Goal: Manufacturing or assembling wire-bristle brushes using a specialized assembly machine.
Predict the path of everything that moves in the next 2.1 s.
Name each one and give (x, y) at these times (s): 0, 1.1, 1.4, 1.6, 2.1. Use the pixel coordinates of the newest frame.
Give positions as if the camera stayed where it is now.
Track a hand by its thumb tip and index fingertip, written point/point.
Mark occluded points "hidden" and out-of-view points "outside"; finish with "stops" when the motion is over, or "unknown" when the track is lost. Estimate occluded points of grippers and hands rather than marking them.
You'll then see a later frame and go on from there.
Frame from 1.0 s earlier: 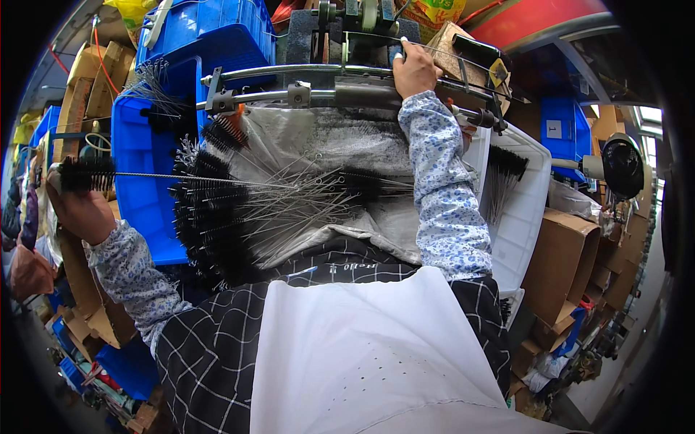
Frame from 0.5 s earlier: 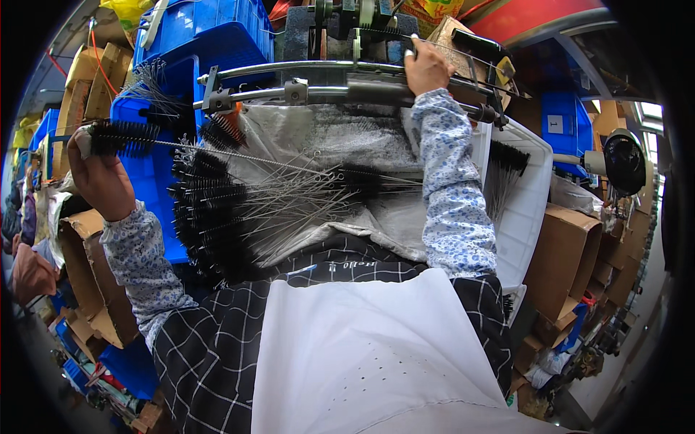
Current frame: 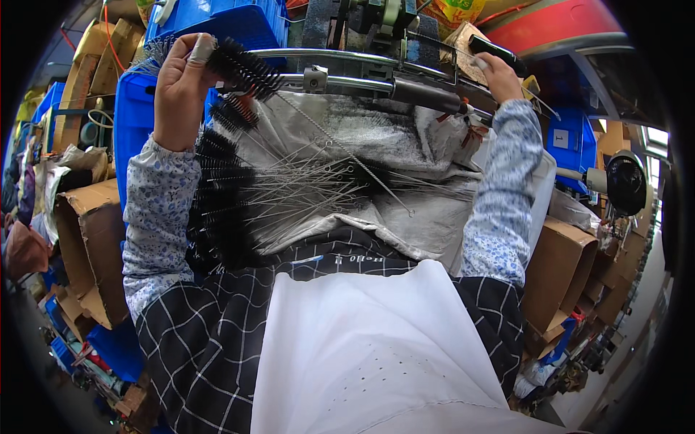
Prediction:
black bristle brush with long wire handle: (252, 74) (232, 118) stops
black bristle brush with long wire handle: (476, 59) (429, 50) (439, 33) (439, 41) (433, 44)
left hand: (203, 42)/(214, 39) (221, 95)/(224, 103) (225, 94)/(228, 103) (216, 103)/(219, 108) (201, 102)/(202, 105)
right hand: (477, 60)/(475, 55) (431, 52)/(430, 41) (434, 44)/(424, 29) (441, 54)/(454, 42) (425, 53)/(432, 39)

